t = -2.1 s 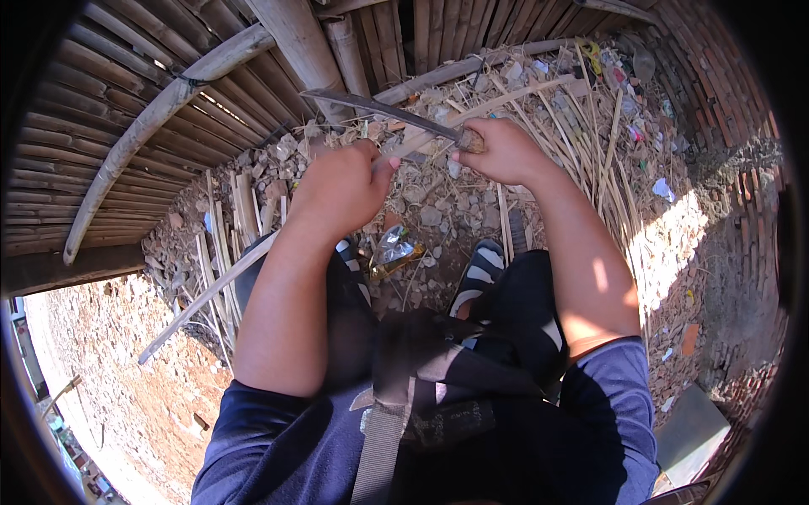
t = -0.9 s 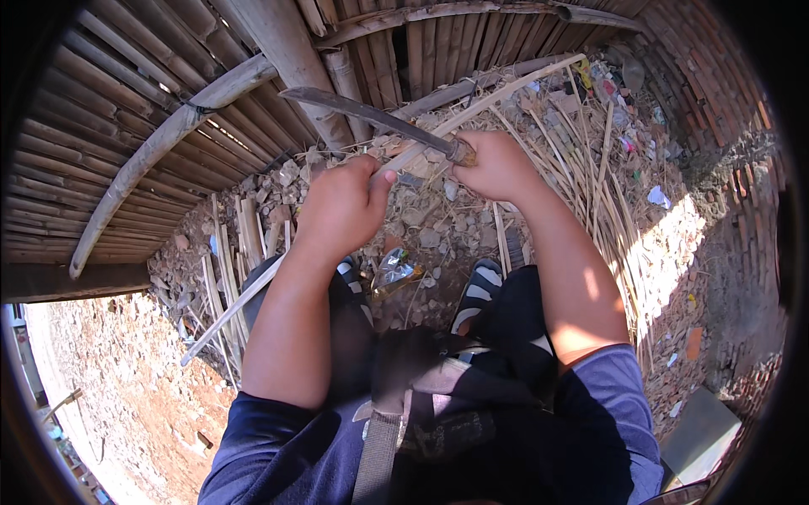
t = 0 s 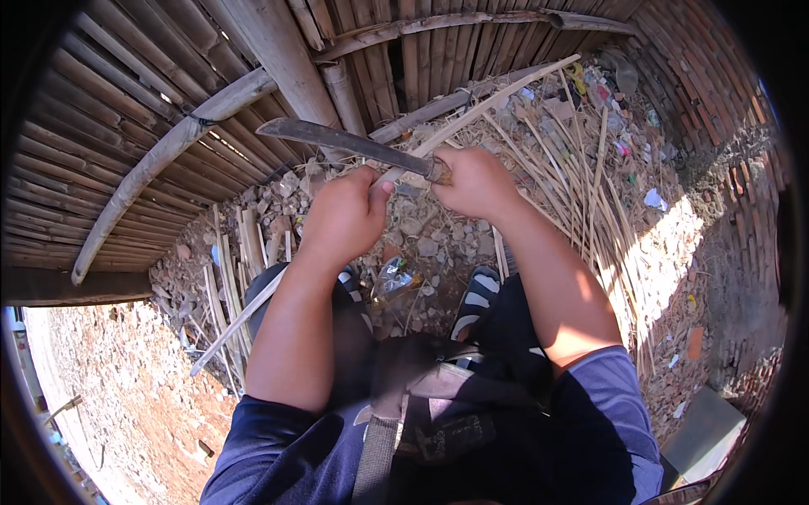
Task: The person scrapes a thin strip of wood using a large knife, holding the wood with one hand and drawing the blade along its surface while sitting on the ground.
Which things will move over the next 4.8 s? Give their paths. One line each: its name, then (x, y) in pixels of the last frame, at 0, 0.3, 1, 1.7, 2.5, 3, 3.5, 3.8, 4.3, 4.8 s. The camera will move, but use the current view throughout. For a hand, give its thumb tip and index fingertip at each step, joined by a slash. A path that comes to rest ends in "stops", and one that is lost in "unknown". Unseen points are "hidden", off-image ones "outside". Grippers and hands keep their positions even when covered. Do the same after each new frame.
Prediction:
large knife with wooden handle: (360, 146) (406, 108) (380, 126) (412, 105) (428, 91) (393, 121) (378, 130) (410, 101) (427, 96) (420, 101)
right hand: (440, 180)/(439, 158) (458, 165)/(460, 146) (450, 171)/(452, 149) (462, 166)/(465, 150) (466, 154)/(476, 135) (458, 173)/(458, 152) (450, 176)/(451, 149) (459, 165)/(465, 146) (469, 156)/(476, 141) (467, 160)/(473, 139)

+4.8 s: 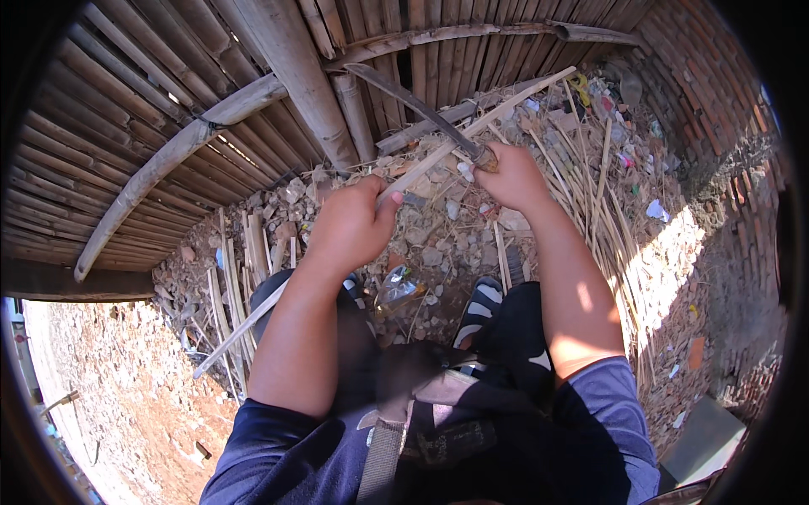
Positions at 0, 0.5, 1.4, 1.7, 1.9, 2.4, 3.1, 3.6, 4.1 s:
large knife with wooden handle: (427, 112) (380, 159) (396, 151) (398, 152) (398, 153) (394, 158) (395, 168) (397, 174) (399, 179)
long thin bamboo strip: (388, 193) (387, 196) (388, 203) (388, 205) (388, 205) (386, 209) (377, 216) (372, 222) (370, 228)
left hand: (397, 196)/(384, 196) (395, 196)/(382, 198) (398, 204)/(384, 203) (405, 208)/(386, 206) (409, 211)/(387, 209) (409, 214)/(384, 209) (408, 220)/(384, 212) (410, 225)/(383, 215) (412, 229)/(384, 219)
right hand: (473, 172)/(479, 151) (452, 194)/(452, 169) (460, 193)/(459, 168) (460, 192)/(458, 169) (461, 194)/(459, 174) (458, 197)/(455, 175) (454, 203)/(459, 183) (453, 207)/(456, 186) (452, 212)/(455, 186)

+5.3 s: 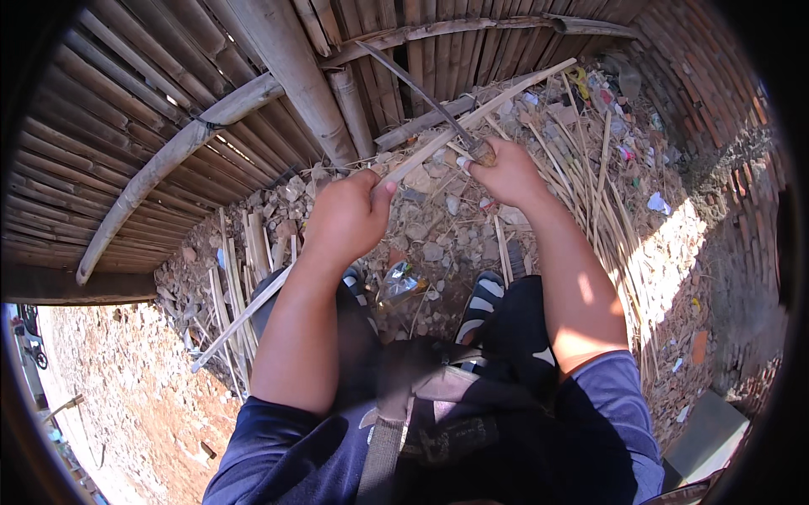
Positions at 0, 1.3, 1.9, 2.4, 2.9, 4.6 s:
large knife with wooden handle: (434, 104) (389, 133) (414, 108) (440, 97) (475, 81) (449, 89)
long thin bamboo strip: (386, 182) (389, 185) (389, 187) (386, 199) stops
left hand: (389, 184)/(375, 190) (393, 188)/(379, 193) (398, 187)/(382, 192) (404, 192)/(390, 198) (413, 188)/(396, 196) (405, 190)/(391, 199)
right hand: (466, 167)/(473, 151) (454, 180)/(457, 161) (464, 171)/(468, 155) (474, 165)/(478, 151) (502, 155)/(506, 145) (478, 156)/(483, 148)

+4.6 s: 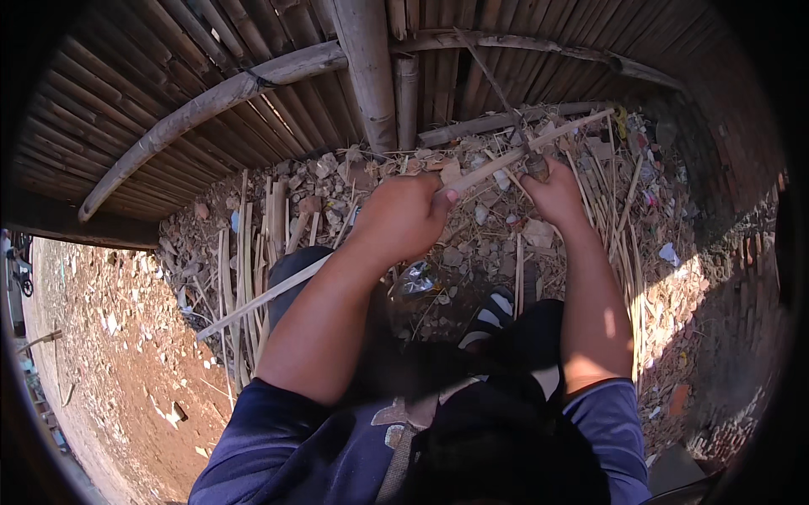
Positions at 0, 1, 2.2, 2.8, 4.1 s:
large knife with wooden handle: (507, 105) (434, 132) (482, 115) (423, 163) (463, 134)
left hand: (453, 196)/(435, 201) (439, 190)/(422, 196) (441, 194)/(425, 209) (440, 199)/(422, 218) (438, 199)/(419, 210)
right hand: (522, 176)/(527, 170) (497, 190)/(504, 175) (508, 184)/(516, 175) (499, 196)/(502, 183) (503, 200)/(505, 186)

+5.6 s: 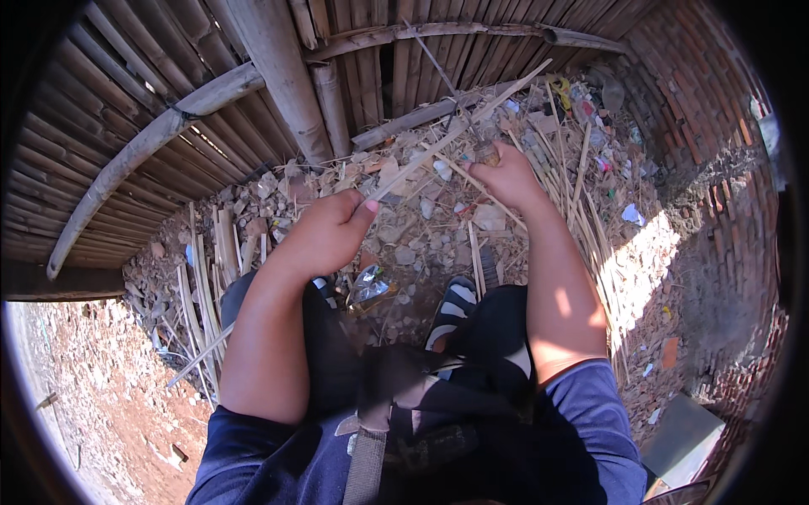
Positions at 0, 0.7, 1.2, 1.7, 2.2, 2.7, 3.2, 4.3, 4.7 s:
large knife with wooden handle: (455, 96) (412, 99) (453, 92) (407, 118) (443, 98) (469, 92) (486, 91) (563, 80) (385, 121)
long thin bamboo strip: (370, 201) (372, 190) (374, 198) (369, 200) (371, 196) (367, 203) (360, 194) (348, 180) (326, 163)
left hand: (374, 202)/(359, 218) (379, 198)/(360, 212) (379, 202)/(361, 219) (372, 206)/(355, 221) (373, 202)/(357, 213) (373, 207)/(356, 220) (364, 201)/(348, 214) (351, 189)/(337, 191) (331, 169)/(315, 175)
right hand: (466, 165)/(475, 156) (453, 169)/(458, 150) (477, 161)/(484, 151) (459, 183)/(459, 166) (467, 168)/(475, 153) (481, 162)/(488, 155) (495, 165)/(499, 154) (533, 138)/(539, 144) (461, 181)/(464, 158)

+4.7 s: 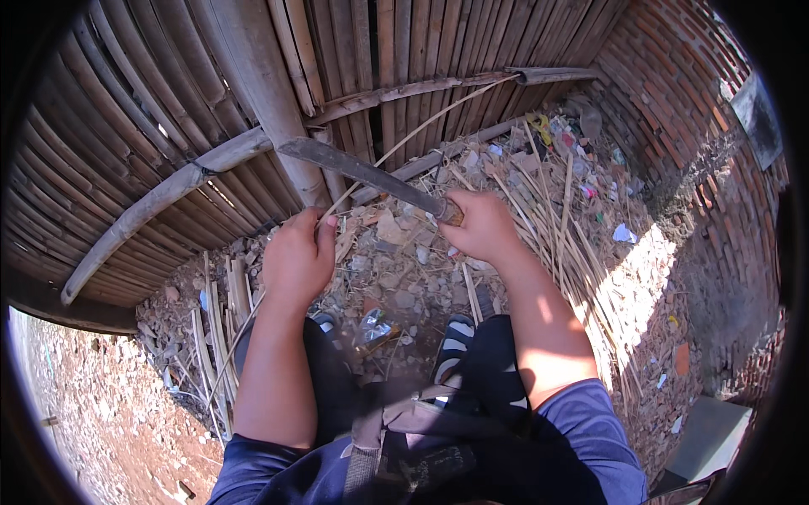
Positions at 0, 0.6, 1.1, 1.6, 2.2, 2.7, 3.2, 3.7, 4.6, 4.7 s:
large knife with wooden handle: (375, 177) (389, 165) (408, 159) (395, 161) (403, 161) (385, 182) (365, 209) (382, 190) (375, 201) (377, 202)
long thin bamboo strip: (327, 215) (341, 236) (343, 238) (345, 235) (350, 238) (349, 241) (349, 246) stops
left hand: (332, 219)/(319, 225) (358, 241)/(332, 247) (364, 239)/(340, 247) (368, 244)/(342, 246) (374, 247)/(345, 248) (373, 249)/(346, 248) stops
right hand: (443, 223)/(446, 204) (438, 226)/(438, 205) (441, 218)/(445, 202) (429, 219)/(436, 207) (435, 220)/(440, 205) (429, 229)/(434, 217) (422, 244)/(424, 225) (428, 232)/(432, 216) stops

